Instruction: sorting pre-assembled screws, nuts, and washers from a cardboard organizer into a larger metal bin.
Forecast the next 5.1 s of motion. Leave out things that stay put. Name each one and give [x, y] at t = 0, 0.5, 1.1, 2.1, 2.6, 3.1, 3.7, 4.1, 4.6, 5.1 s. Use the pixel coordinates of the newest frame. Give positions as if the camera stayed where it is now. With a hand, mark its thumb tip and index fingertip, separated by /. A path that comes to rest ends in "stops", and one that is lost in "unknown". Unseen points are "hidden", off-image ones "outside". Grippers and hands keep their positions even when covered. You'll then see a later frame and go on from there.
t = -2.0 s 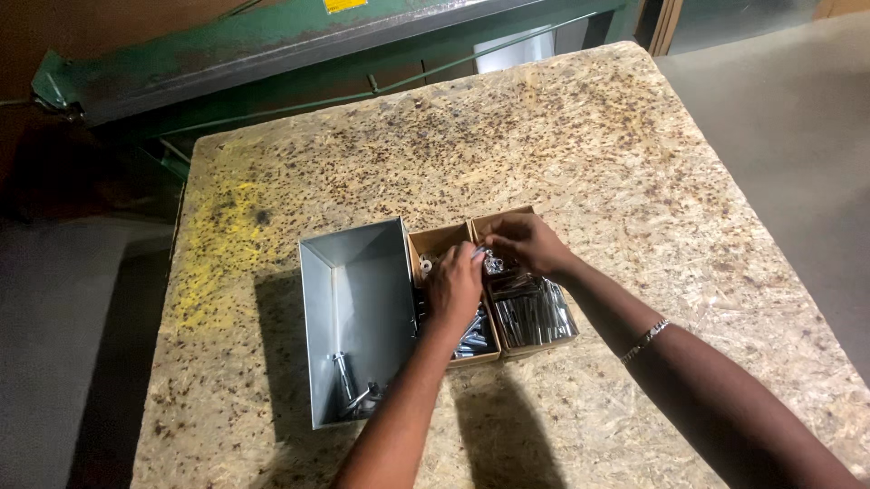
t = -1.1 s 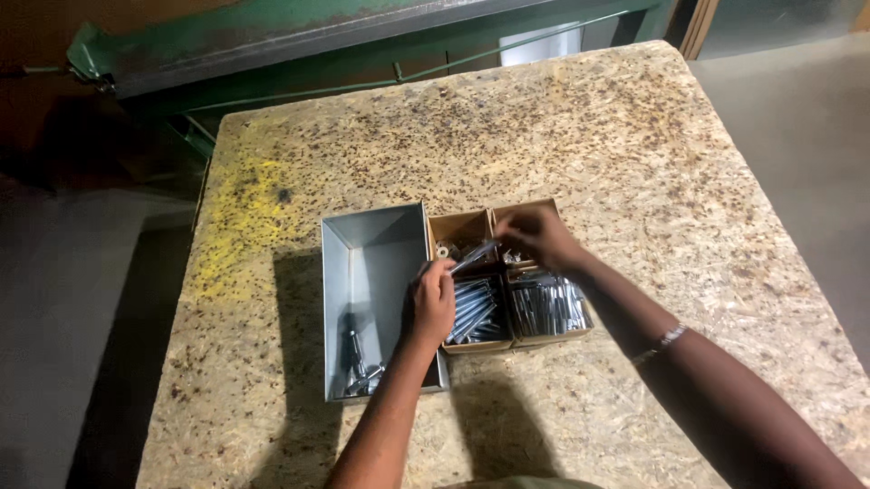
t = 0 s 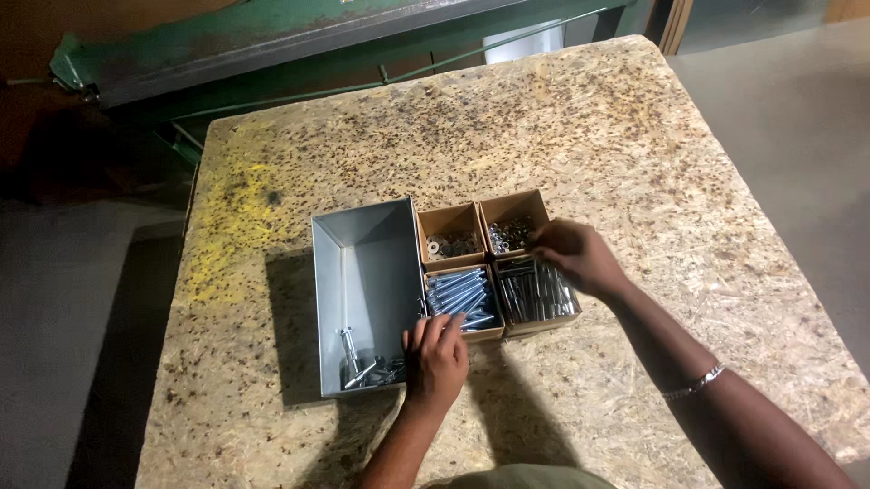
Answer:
silver bolt: hidden hidden hidden [455, 246] [481, 228] [484, 222] [485, 226] [487, 222] [473, 226] [430, 242]
left hand: [454, 336]/[463, 315] [392, 355]/[384, 348] [379, 375]/[378, 358] [451, 257]/[453, 251] [477, 237]/[479, 234] [483, 230]/[482, 227] [482, 233]/[481, 230] [484, 231]/[484, 229] [466, 236]/[470, 233] [435, 243]/[436, 245]
right hand: [537, 253]/[531, 240] [538, 253]/[532, 231] [548, 228]/[546, 223] [476, 228]/[478, 238] [494, 213]/[491, 205] [499, 209]/[497, 208] [501, 212]/[493, 210] [502, 205]/[498, 213] [479, 217]/[478, 211] [455, 225]/[448, 228]

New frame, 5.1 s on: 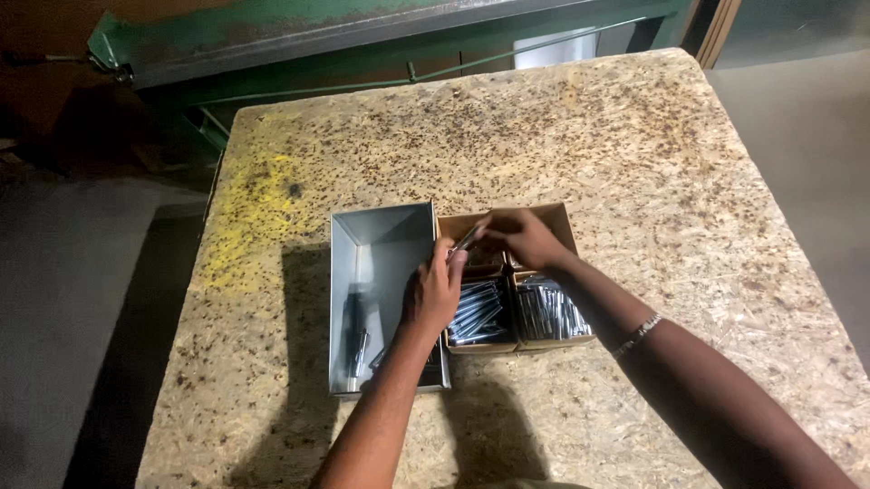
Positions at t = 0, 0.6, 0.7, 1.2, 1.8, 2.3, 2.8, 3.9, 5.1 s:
silver bolt: [454, 250] [477, 309] hidden hidden hidden hidden hidden hidden hidden
metal sleeve tube: [470, 235] [534, 270] [537, 270] [535, 280] hidden hidden hidden hidden hidden
silver bolt: hidden hidden hidden hidden [438, 269] [514, 245] [524, 230] [519, 231] [468, 225]
left hand: [459, 252]/[459, 254] [481, 320]/[480, 308] [476, 317]/[473, 302] [400, 346]/[397, 325] [436, 270]/[438, 259] [510, 248]/[510, 239] [520, 237]/[521, 233] [514, 237]/[516, 231] [469, 231]/[469, 221]
right hand: [480, 235]/[473, 237] [540, 264]/[541, 249] [543, 278]/[539, 261] [544, 279]/[544, 265] [507, 260]/[505, 265] [519, 231]/[525, 244] [541, 212]/[536, 212] [529, 218]/[524, 217] [495, 221]/[494, 201]

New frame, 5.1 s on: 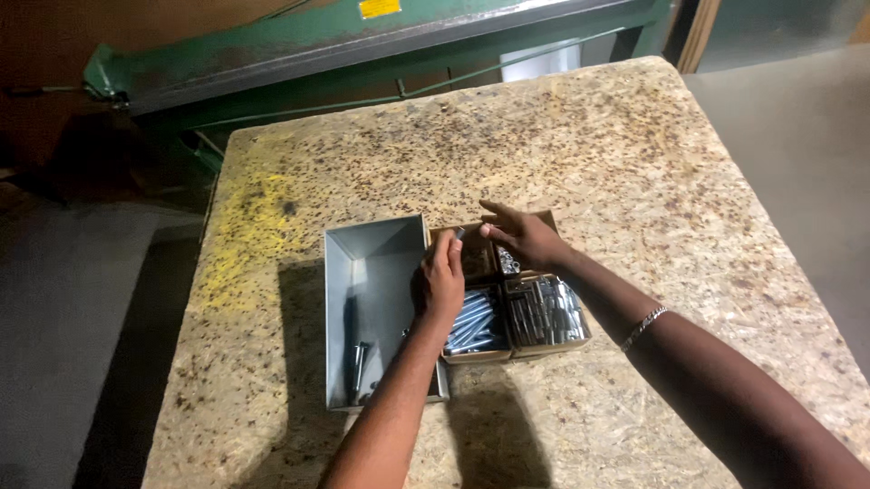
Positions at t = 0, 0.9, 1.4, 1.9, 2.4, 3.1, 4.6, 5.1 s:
silver bolt: [457, 235] [469, 304] hidden hidden hidden hidden hidden hidden
silver bolt: hidden hidden hidden hidden [438, 274] [504, 234] [450, 237] [466, 245]
left hand: [458, 240]/[458, 231] [467, 310]/[467, 303] [407, 318]/[404, 301] [408, 344]/[394, 313] [437, 283]/[438, 268] [502, 236]/[505, 231] [442, 242]/[447, 235] [463, 248]/[466, 248]
right hand: [482, 229]/[481, 211] [531, 275]/[534, 264] [557, 269]/[556, 258] [537, 273]/[538, 262] [498, 260]/[498, 261] [519, 220]/[516, 224] [464, 229]/[465, 223] [470, 242]/[468, 246]

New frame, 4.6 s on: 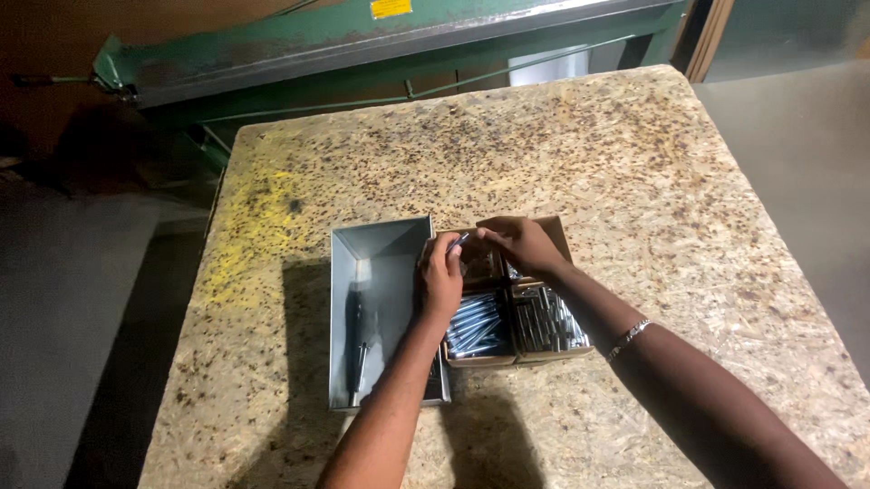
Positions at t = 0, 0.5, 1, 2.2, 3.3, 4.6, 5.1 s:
silver bolt: [459, 240] [476, 249] [472, 301] hidden hidden hidden hidden
metal sleeve tube: hidden hidden [549, 231] [543, 278] hidden hidden hidden
silver bolt: [360, 365] [360, 365] [360, 365] hidden hidden [519, 233] [518, 237]
left hand: [452, 245]/[457, 238] [473, 251]/[476, 251] [464, 306]/[471, 300] [386, 357]/[374, 347] [492, 258]/[509, 208] [518, 244]/[504, 250] [514, 247]/[504, 250]
right hand: [475, 233]/[475, 226] [481, 246]/[478, 250] [566, 223]/[565, 215] [551, 278]/[550, 264] [507, 240]/[503, 244] [532, 238]/[531, 230] [533, 225]/[528, 217]

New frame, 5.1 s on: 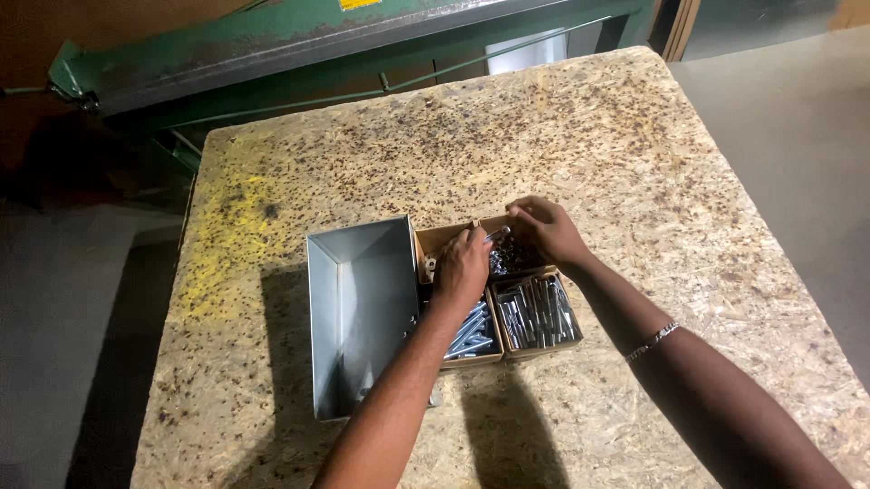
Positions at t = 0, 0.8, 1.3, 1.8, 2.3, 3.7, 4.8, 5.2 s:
silver bolt: [496, 235] [491, 236] [432, 252] [448, 291] [455, 318] hidden hidden hidden
metal sleeve tube: hidden hidden hidden [498, 237] [528, 265] hidden hidden hidden
left hand: [493, 245]/[483, 248] [494, 242]/[482, 246] [435, 254]/[432, 267] [434, 297]/[441, 293] [457, 335]/[457, 325] [381, 370]/[370, 357] [398, 356]/[397, 345] [399, 352]/[403, 351]
right hand: [511, 222]/[505, 214] [502, 218]/[501, 217] [461, 224]/[459, 215] [513, 229]/[505, 229] [544, 265]/[537, 256] [509, 307]/[515, 305] [504, 295]/[512, 292] [523, 284]/[532, 278]

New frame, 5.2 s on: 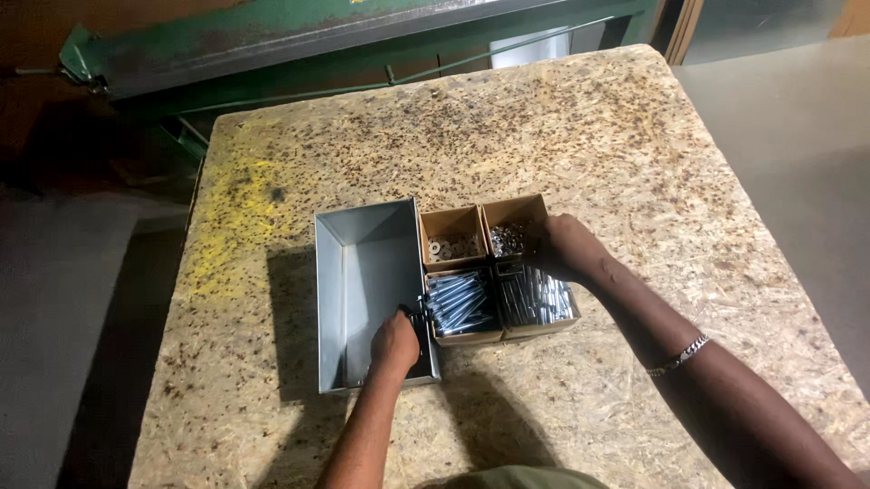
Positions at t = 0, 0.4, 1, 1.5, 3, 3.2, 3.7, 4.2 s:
silver bolt: hidden hidden [441, 242] [506, 210] [462, 209] [446, 208] [462, 223] hidden
left hand: [401, 325]/[405, 325] [398, 323]/[396, 313] [429, 253]/[435, 232] [498, 217]/[504, 206] [460, 217]/[467, 205] [439, 216]/[445, 199] [470, 225]/[457, 214] [469, 226]/[462, 240]
right hand: [523, 259]/[532, 254] [524, 254]/[528, 251] [469, 234]/[472, 242] [513, 205]/[512, 204] [495, 207]/[492, 200] [463, 211]/[461, 193] [465, 214]/[466, 225] [477, 220]/[479, 216]

